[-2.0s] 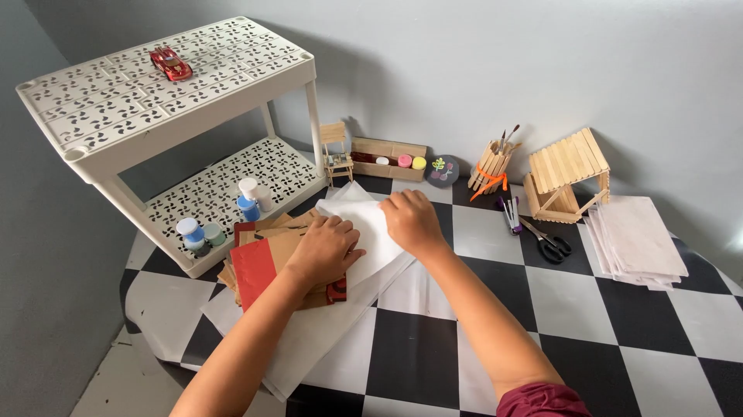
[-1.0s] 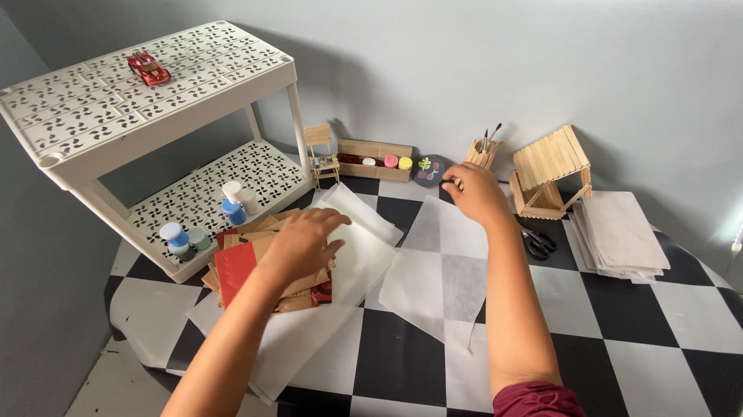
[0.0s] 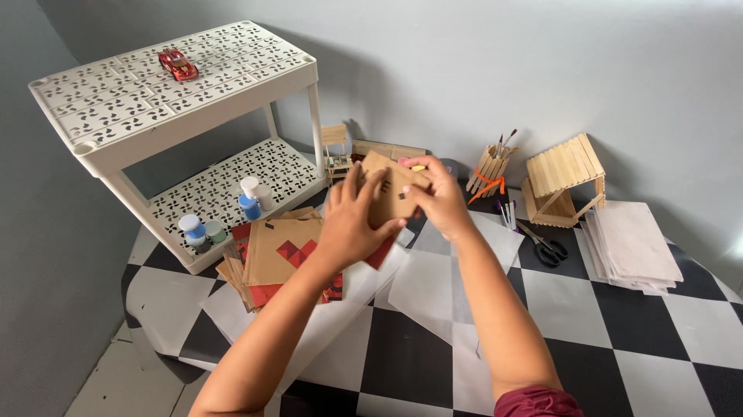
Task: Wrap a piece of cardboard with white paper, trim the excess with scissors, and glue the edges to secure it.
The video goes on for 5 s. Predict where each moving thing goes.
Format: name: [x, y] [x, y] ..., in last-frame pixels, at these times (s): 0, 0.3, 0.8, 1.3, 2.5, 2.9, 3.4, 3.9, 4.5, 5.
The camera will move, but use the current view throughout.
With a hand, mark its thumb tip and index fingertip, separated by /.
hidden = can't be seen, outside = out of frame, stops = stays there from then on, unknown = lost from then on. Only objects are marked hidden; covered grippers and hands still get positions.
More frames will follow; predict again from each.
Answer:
white paper sheet: [453, 272] [453, 272] [439, 274] [449, 259] [469, 260] [472, 260] [472, 260] [472, 263] [482, 260] [473, 262]
brown and red cardboard piece printed ITE: [387, 205] [453, 227] [453, 266] [454, 255] [457, 251] stops
left hand: [404, 224]/[384, 169] [406, 229]/[400, 204] [410, 237]/[405, 239] [430, 214]/[426, 209] [452, 247]/[438, 205] [447, 249]/[429, 205] [452, 243]/[444, 205] [449, 244]/[445, 204] [459, 252]/[452, 221] [459, 256]/[451, 224]
right hand: [403, 188]/[404, 163] [472, 200]/[468, 182] [473, 244]/[478, 237] [475, 235]/[478, 227] [461, 254]/[468, 240] [463, 246]/[468, 235] [465, 251]/[472, 231] [468, 253]/[475, 232] [509, 237]/[512, 237] [493, 244]/[492, 227]

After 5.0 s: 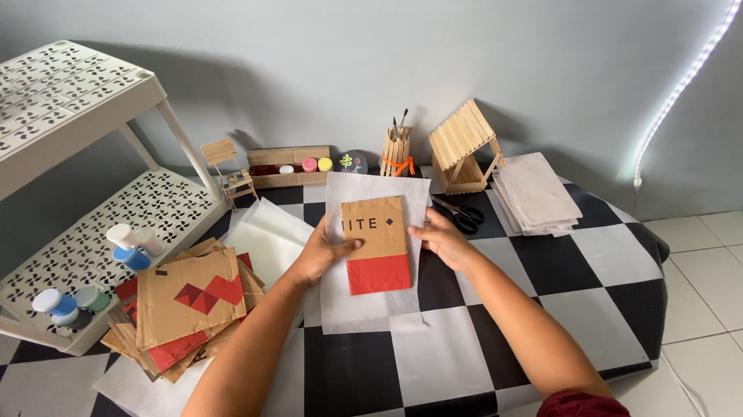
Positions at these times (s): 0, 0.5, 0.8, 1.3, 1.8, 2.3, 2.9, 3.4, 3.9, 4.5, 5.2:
white paper sheet: [375, 254] [375, 253] [375, 253] [376, 250] [375, 247] [377, 247] [375, 244] [378, 241] [374, 235] [365, 226] [350, 219]
brown and red cardboard piece printed ITE: [375, 244] [373, 243] [373, 245] [374, 242] [372, 239] [374, 239] [373, 237] [374, 234] [369, 228] [360, 217] [346, 210]
black-handled scissors: [460, 214] [460, 214] [460, 214] [460, 214] [460, 214] [460, 214] [460, 214] [460, 214] [455, 212] [465, 219] [447, 254]
left hand: [373, 247]/[361, 217] [368, 234]/[360, 215] [369, 237]/[360, 214] [367, 231]/[356, 204] [363, 229]/[351, 200] [369, 239]/[358, 213] [369, 244]/[355, 205] [369, 243]/[353, 198] [361, 235]/[347, 195] [351, 225]/[332, 185] [343, 219]/[322, 174]
right hand: [408, 225]/[407, 208] [398, 247]/[398, 225] [396, 240]/[394, 226] [394, 239]/[394, 224] [391, 241]/[392, 230] [392, 242]/[394, 229] [389, 240]/[390, 231] [391, 233]/[392, 235] [460, 227]/[459, 216] [477, 237]/[473, 221] [462, 279]/[440, 266]

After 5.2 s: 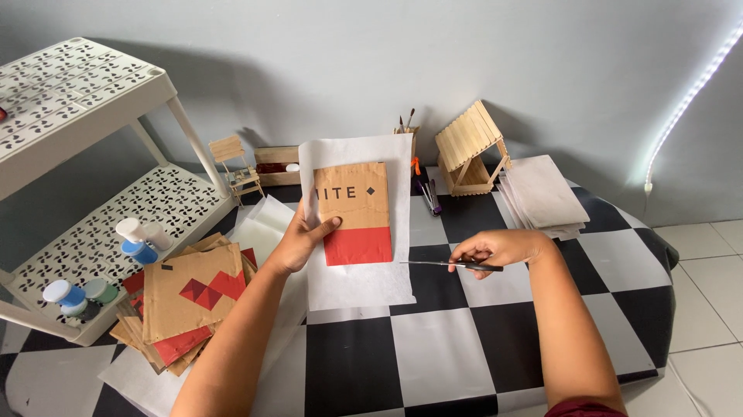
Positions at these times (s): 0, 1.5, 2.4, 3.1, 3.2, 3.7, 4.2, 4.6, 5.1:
white paper sheet: [358, 222] [356, 222] [373, 259] [374, 262] [374, 261] [375, 261] [365, 216] [382, 222] [388, 219]
brown and red cardboard piece printed ITE: [354, 213] [353, 214] [376, 251] [376, 254] [376, 253] [376, 253] [362, 207] [382, 216] [389, 211]
black-handled scissors: [459, 264] [462, 265] [475, 239] [476, 239] [476, 238] [474, 239] [455, 219] [444, 225] [438, 215]
left hand: [351, 223]/[330, 177] [349, 222]/[330, 175] [368, 252]/[370, 214] [367, 253]/[373, 218] [367, 253]/[373, 218] [368, 252]/[374, 218] [358, 212]/[353, 197] [377, 221]/[372, 204] [389, 238]/[378, 214]
right hand: [471, 286]/[448, 272] [476, 282]/[456, 270] [486, 255]/[468, 249] [485, 257]/[469, 250] [485, 257]/[470, 249] [482, 256]/[468, 248] [471, 240]/[442, 226] [406, 241]/[414, 214] [419, 231]/[429, 213]

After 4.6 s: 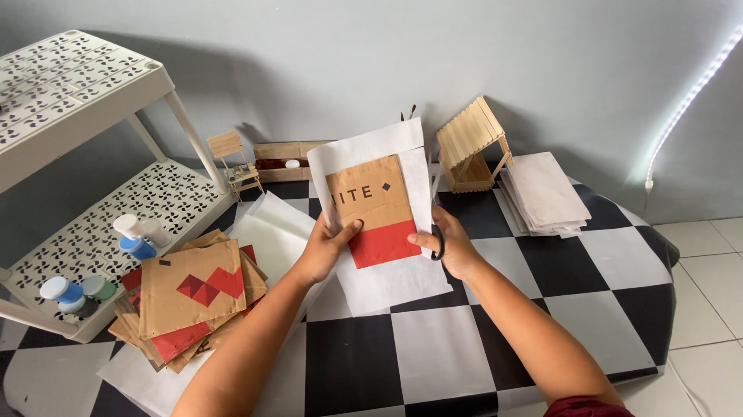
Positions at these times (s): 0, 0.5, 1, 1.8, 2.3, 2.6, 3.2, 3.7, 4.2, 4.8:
white paper sheet: [374, 218] [381, 214] [338, 176] [315, 184] [318, 185] [317, 184] [302, 181] [364, 207] [370, 217] [395, 198]
brown and red cardboard piece printed ITE: [374, 212] [382, 206] [336, 175] [306, 183] [309, 185] [308, 185] [289, 182] [363, 208] [376, 217] [398, 197]
black-handled scissors: [435, 220] [431, 210] [451, 211] [378, 269] [377, 270] [377, 269] [416, 243] [424, 252] [436, 232] [462, 200]
left hand: [369, 217]/[364, 200] [381, 234]/[370, 210] [339, 208]/[335, 204] [328, 202]/[317, 202] [332, 203]/[320, 202] [331, 201]/[319, 200] [315, 198]/[306, 199] [381, 228]/[368, 226] [389, 232]/[368, 221] [360, 219]/[357, 206]
right hand: [399, 237]/[407, 210] [413, 227]/[423, 208] [420, 221]/[433, 199] [366, 271]/[365, 284] [364, 274]/[366, 284] [363, 274]/[368, 285] [395, 248]/[398, 240] [394, 237]/[393, 223] [399, 231]/[416, 214] [426, 209]/[444, 193]

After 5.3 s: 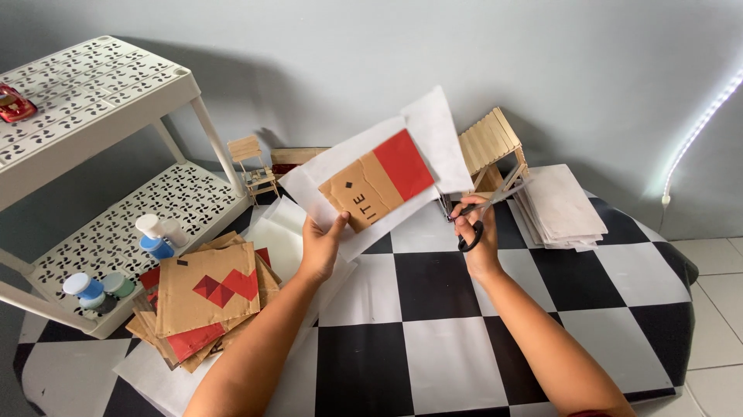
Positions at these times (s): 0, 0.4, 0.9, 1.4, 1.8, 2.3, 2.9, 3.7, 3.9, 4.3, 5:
white paper sheet: [381, 180] [350, 158] [338, 197] [341, 201] [343, 201] [339, 200] [360, 200] [402, 224] [400, 228] [392, 245] [388, 249]
brown and red cardboard piece printed ITE: [377, 181] [352, 159] [359, 160] [364, 163] [368, 164] [360, 161] [393, 185] [392, 225] [389, 230] [387, 245] [384, 249]
black-handled scissors: [479, 211] [401, 263] [400, 263] [396, 261] [397, 262] [396, 262] [457, 252] [484, 256] stops
left hand: [354, 209]/[342, 202] [336, 196]/[321, 191] [342, 195]/[328, 191] [348, 199]/[334, 192] [352, 201]/[337, 193] [346, 202]/[329, 193] [357, 209]/[347, 200] [355, 227]/[352, 217] [354, 232]/[346, 218] [351, 247]/[340, 227] [348, 210]/[351, 230]
right hand: [457, 213]/[467, 200] [399, 287]/[406, 281] [402, 287]/[410, 280] [399, 289]/[405, 279] [398, 292]/[407, 282] [403, 291]/[409, 284] [470, 288]/[465, 247] [449, 225]/[460, 202] [445, 227]/[457, 203] [429, 240]/[438, 217] [420, 242]/[414, 238]

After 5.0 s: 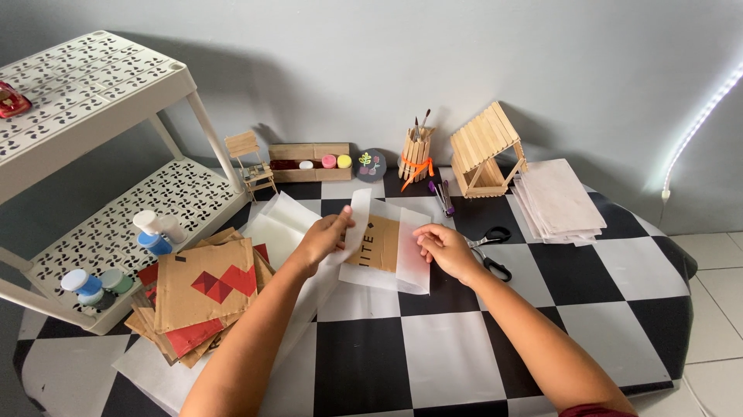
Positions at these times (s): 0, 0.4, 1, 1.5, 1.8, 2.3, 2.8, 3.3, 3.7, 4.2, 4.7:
white paper sheet: [388, 246] [391, 241] [395, 233] [395, 230] [395, 230] [406, 200] [349, 183] [346, 180] [345, 182] [346, 182] [371, 192]
brown and red cardboard piece printed ITE: [384, 246] [390, 240] [395, 234] [392, 232] [393, 232] [407, 204] [353, 184] [349, 182] [349, 184] [350, 184] [372, 195]
purple stapler: [442, 198] [442, 198] [442, 198] [442, 198] [442, 198] [442, 198] [442, 198] [443, 208] [445, 210] [429, 227] [427, 244]
left hand: [348, 206]/[351, 226] [360, 237]/[360, 217] [366, 236]/[361, 212] [366, 227]/[358, 204] [370, 228]/[359, 206] [390, 258]/[386, 221] [366, 220]/[346, 201] [364, 215]/[342, 196] [365, 218]/[343, 196] [365, 218]/[342, 195] [380, 235]/[361, 202]
right hand: [420, 238]/[414, 234] [420, 250]/[416, 235] [428, 243]/[458, 203] [414, 256]/[420, 239] [415, 255]/[421, 242] [425, 242]/[434, 236] [422, 238]/[421, 218] [441, 225]/[450, 227] [446, 220]/[452, 212] [432, 221]/[421, 211] [418, 234]/[418, 231]

